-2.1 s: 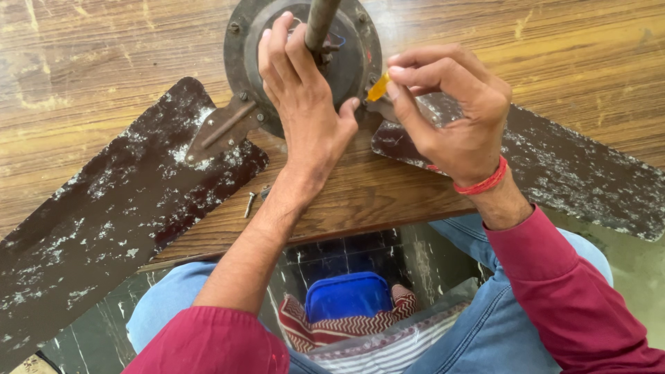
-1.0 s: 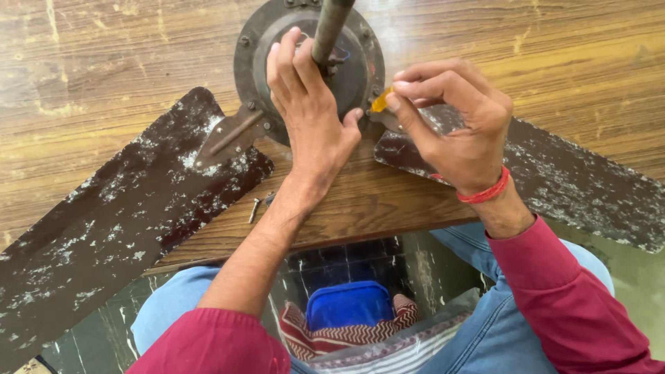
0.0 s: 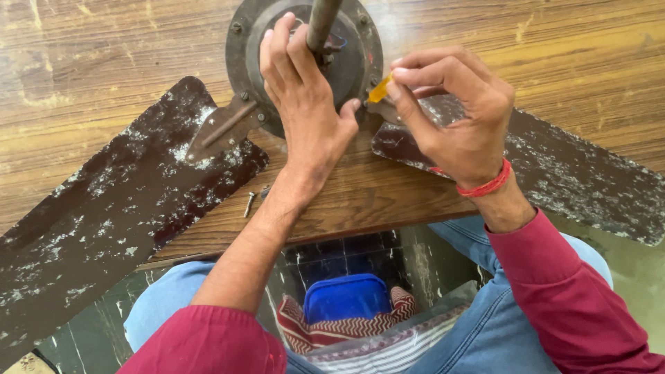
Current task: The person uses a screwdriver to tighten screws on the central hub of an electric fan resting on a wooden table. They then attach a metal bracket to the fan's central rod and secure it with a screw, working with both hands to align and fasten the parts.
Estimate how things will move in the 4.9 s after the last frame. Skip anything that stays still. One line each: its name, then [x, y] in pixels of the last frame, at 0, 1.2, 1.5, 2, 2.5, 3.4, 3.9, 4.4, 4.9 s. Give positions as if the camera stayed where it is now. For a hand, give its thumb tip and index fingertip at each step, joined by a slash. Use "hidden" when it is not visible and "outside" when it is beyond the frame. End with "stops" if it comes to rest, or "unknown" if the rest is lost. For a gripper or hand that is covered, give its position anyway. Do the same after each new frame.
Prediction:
right hand: [392, 84]/[400, 79] [391, 81]/[401, 77] [400, 84]/[403, 84] [397, 82]/[403, 80] [393, 84]/[401, 81] [394, 81]/[400, 79] [392, 84]/[400, 81] [391, 82]/[398, 80] [383, 89]/[384, 69]

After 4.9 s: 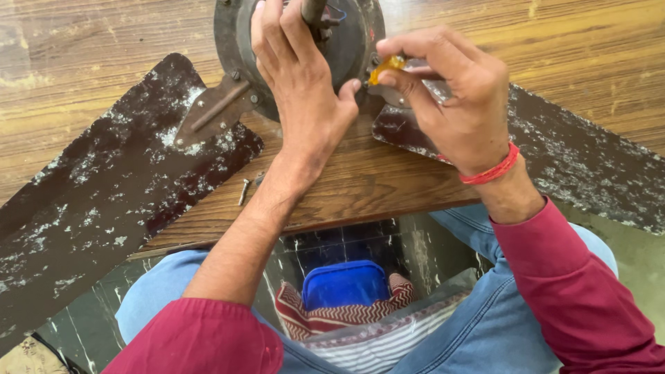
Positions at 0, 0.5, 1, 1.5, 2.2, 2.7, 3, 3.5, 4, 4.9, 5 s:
yellow screwdriver: [384, 70] [386, 69] [390, 71] hidden hidden hidden [429, 210] stops
left hand: [357, 75]/[297, 7] [356, 75]/[295, 5] [352, 80]/[292, 0] [342, 99]/[286, 8] [334, 102]/[267, 6] [329, 82]/[283, 6] [342, 70]/[314, 2] [342, 56]/[328, 14] [320, 60]/[324, 70] unknown
right hand: [385, 71]/[386, 48] [379, 71]/[388, 56] [379, 67]/[386, 48] [352, 172]/[318, 142] [363, 185]/[357, 177] [336, 184]/[331, 162] [309, 187]/[296, 165] [289, 190]/[264, 183] [297, 178]/[281, 175] [260, 160]/[252, 145] [261, 158]/[255, 146]

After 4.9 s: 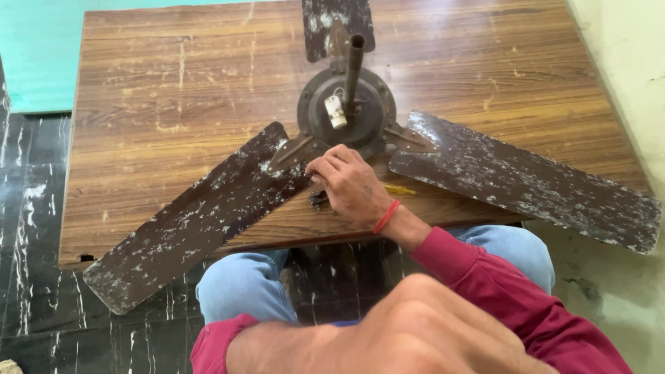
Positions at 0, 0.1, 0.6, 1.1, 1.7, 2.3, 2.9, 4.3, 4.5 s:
dark metal shackle bracket: [321, 197] [321, 197] [321, 197] [326, 197] [331, 196] [422, 41] [376, 25] [372, 42] [370, 41]
left hand: outside outside outside [478, 254]/[444, 268] [342, 63]/[338, 30] [354, 83]/[355, 55] [363, 85]/[358, 49] [371, 82]/[361, 48] [362, 78]/[357, 49]
right hand: [314, 178]/[311, 170] [315, 178]/[312, 172] [335, 169]/[329, 168] [337, 200]/[336, 182] [339, 203]/[331, 192] [422, 60]/[410, 41] [382, 40]/[368, 17] [376, 64]/[369, 38] [385, 57]/[379, 29]

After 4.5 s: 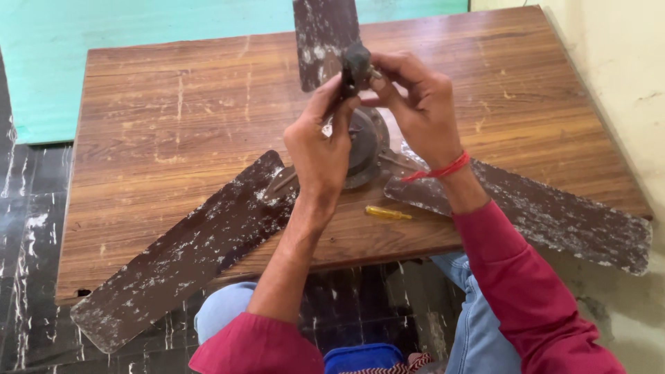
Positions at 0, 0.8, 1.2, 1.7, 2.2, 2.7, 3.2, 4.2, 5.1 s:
left hand: [351, 100]/[344, 71] [352, 97]/[341, 71] [351, 96]/[342, 70] [351, 98]/[343, 69] [353, 98]/[344, 70] [354, 96]/[345, 72] [350, 96]/[341, 73] [348, 94]/[330, 64] [347, 93]/[337, 65]
right hand: [372, 80]/[365, 51] [374, 92]/[374, 79] [373, 93]/[374, 81] [378, 95]/[375, 85] [377, 94]/[373, 82] [371, 88]/[372, 76] [379, 91]/[373, 72] [372, 89]/[375, 78] [374, 94]/[374, 81]

